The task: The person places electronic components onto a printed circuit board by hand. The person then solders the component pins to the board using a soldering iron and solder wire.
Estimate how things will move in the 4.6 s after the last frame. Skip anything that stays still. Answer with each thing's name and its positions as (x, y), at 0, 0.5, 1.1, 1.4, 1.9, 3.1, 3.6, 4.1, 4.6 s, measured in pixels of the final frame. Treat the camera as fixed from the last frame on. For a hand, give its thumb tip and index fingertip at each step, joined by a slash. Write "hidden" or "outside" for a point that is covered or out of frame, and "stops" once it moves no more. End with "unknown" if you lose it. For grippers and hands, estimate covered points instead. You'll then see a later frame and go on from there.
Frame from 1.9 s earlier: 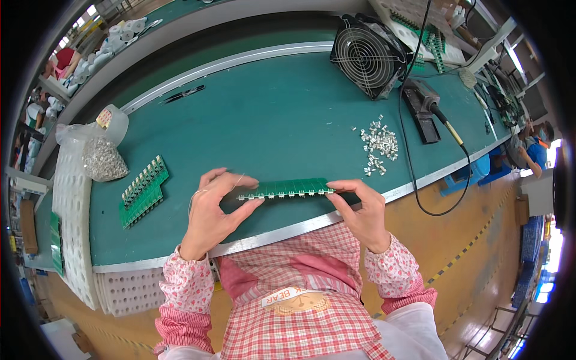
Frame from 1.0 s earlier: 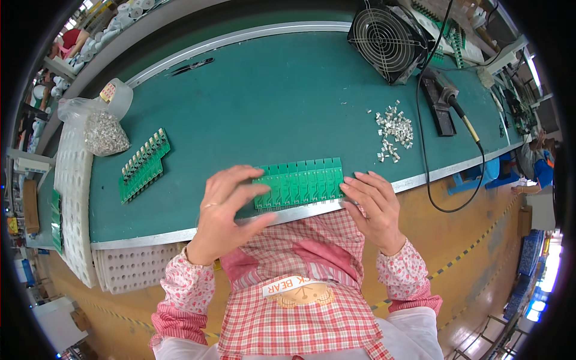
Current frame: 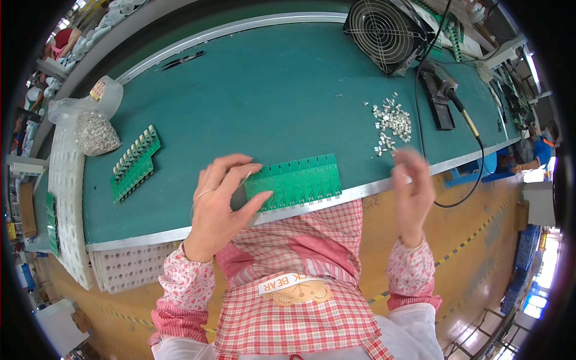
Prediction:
soldering iron: (457, 103) (462, 106) (365, 215) (392, 205) (404, 214) (397, 221) (391, 220) (389, 221) (394, 223)
thin solder wire: (205, 193) (220, 215) (274, 233) (249, 224) (274, 217) (275, 219) (270, 216) (272, 220) (267, 222)
left hand: (258, 192)/(256, 169) (262, 195)/(262, 202) (331, 226)/(323, 231) (309, 223)/(296, 226) (319, 212)/(312, 215) (323, 210)/(316, 215) (315, 213)/(306, 219) (319, 213)/(310, 217) (314, 214)/(307, 217)
right hand: (394, 172)/(405, 152) (470, 104)/(460, 100) (342, 237)/(342, 229) (359, 221)/(365, 212) (403, 215)/(402, 211) (395, 223)/(395, 217) (389, 223)/(390, 216) (387, 225)/(388, 219) (394, 225)/(393, 218)

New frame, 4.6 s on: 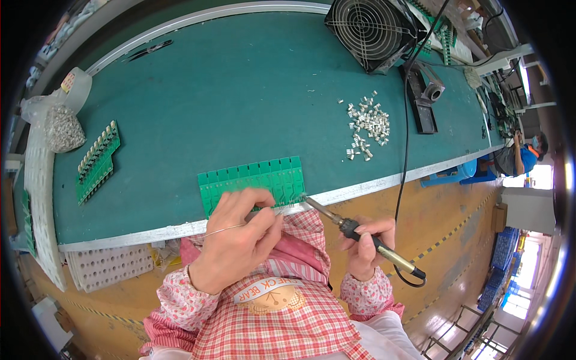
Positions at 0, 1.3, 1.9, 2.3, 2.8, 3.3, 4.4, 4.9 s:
soldering iron: (362, 236) (347, 239) (340, 237) (340, 239) (344, 239) (332, 240) (327, 240) (323, 241)
thin solder wire: (225, 229) (223, 227) (216, 228) (217, 228) (211, 231) (211, 230) (198, 228) (201, 228)
left hand: (275, 221)/(266, 225) (271, 218)/(260, 226) (262, 219)/(252, 225) (264, 220)/(253, 225) (259, 222)/(250, 227) (255, 222)/(246, 225) (241, 220)/(233, 224) (244, 220)/(236, 224)
right hand: (363, 235)/(363, 226) (344, 237)/(348, 231) (337, 237)/(341, 229) (336, 239)/(340, 232) (343, 239)/(345, 232) (328, 240)/(330, 233) (325, 241)/(328, 233) (320, 242)/(323, 234)

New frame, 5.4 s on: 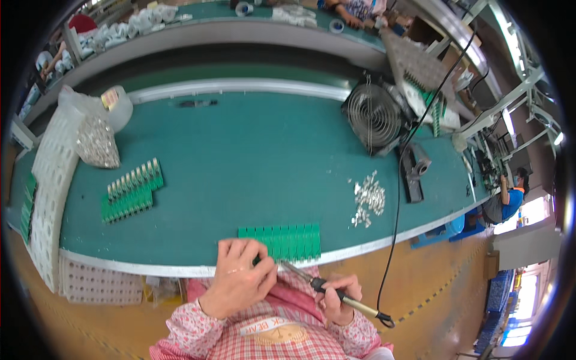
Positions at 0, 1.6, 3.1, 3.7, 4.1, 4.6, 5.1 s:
soldering iron: (329, 290) (320, 263) (306, 297) (304, 298) (305, 295) (297, 297) (298, 298)
thin solder wire: (234, 271) (184, 266) (197, 276) (197, 276) (190, 274) stops
left hand: (271, 270)/(265, 269) (220, 264)/(213, 270) (234, 276)/(225, 280) (235, 275)/(229, 277) (227, 277)/(218, 279) stops
right hand: (324, 288)/(329, 285) (305, 263)/(310, 251) (304, 296)/(308, 289) (300, 299)/(306, 292) (303, 295)/(310, 287) (295, 296)/(299, 289) (292, 299)/(297, 291)

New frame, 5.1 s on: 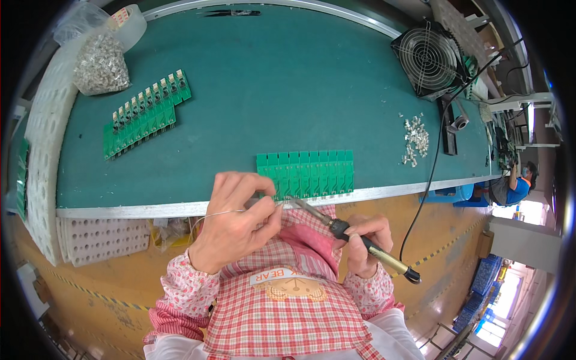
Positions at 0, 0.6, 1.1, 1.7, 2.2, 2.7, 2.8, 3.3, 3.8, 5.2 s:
green rectangular circuit board panel: (305, 175) (305, 175) (305, 175) (305, 175) (305, 175) (305, 175) (305, 175) (305, 175) (325, 146) (320, 147)
soldering iron: (352, 236) (344, 233) (342, 235) (339, 235) (335, 237) (335, 237) (335, 237) (374, 208) (379, 156) (396, 135)
thin solder wire: (225, 211) (217, 211) (219, 211) (208, 210) (211, 212) (212, 211) (212, 211) (196, 184) (259, 82) (242, 83)
left hand: (272, 211)/(264, 214) (263, 207)/(257, 210) (265, 209)/(257, 211) (252, 209)/(245, 212) (255, 209)/(248, 212) (259, 209)/(252, 209) (258, 208)/(252, 209) (239, 178)/(232, 183) (307, 104)/(294, 100) (284, 98)/(279, 106)
right hand: (346, 237)/(351, 228) (339, 233)/(344, 226) (336, 236)/(343, 227) (334, 235)/(340, 227) (330, 234)/(335, 227) (327, 236)/(334, 229) (327, 235)/(334, 228) (366, 209)/(373, 199) (359, 167)/(375, 144) (395, 132)/(394, 127)

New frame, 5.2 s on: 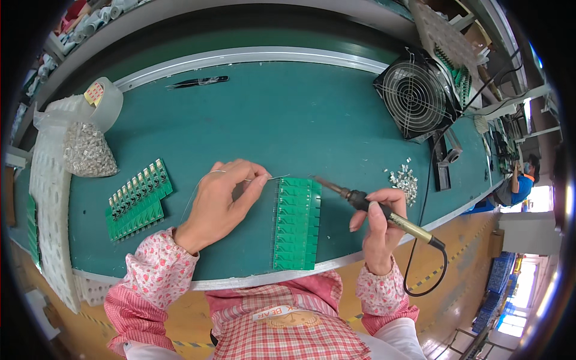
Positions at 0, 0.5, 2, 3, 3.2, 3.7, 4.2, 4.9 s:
green rectangular circuit board panel: (297, 224) (297, 224) (297, 224) (297, 224) (297, 224) (297, 224) (267, 231) (265, 231)
soldering iron: (373, 206) (353, 204) (345, 212) (345, 207) (346, 207) (357, 209) (295, 210) (316, 220)
thin solder wire: (217, 171) (217, 172) (214, 176) (216, 179) (215, 178) (217, 171) (179, 200) (182, 203)
left hand: (259, 182)/(256, 188) (259, 190)/(256, 193) (258, 190)/(247, 199) (260, 191)/(254, 195) (262, 190)/(256, 195) (260, 186)/(251, 192) (216, 208)/(217, 211) (225, 211)/(218, 218)
right hand: (372, 204)/(372, 196) (353, 204)/(352, 198) (337, 211)/(342, 205) (344, 206)/(347, 200) (345, 205)/(346, 200) (347, 210)/(350, 199) (281, 218)/(289, 197) (322, 213)/(319, 211)

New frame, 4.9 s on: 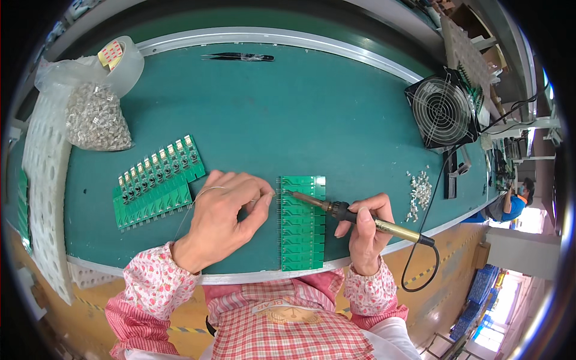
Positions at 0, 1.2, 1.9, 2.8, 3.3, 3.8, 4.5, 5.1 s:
thin solder wire: (213, 187) (224, 193) (223, 189) (214, 185) (220, 203) (224, 205) stops
left hand: (262, 200)/(255, 207) (269, 200)/(260, 207) (270, 198)/(260, 204) (263, 197)/(253, 204) (267, 211)/(257, 220) (268, 211)/(259, 219) (269, 210)/(262, 218) (270, 207)/(263, 215)
right hand: (365, 210)/(357, 207) (361, 211)/(355, 209) (360, 209)/(353, 206) (367, 213)/(363, 210) (352, 223)/(355, 217) (350, 221)/(353, 218) stops

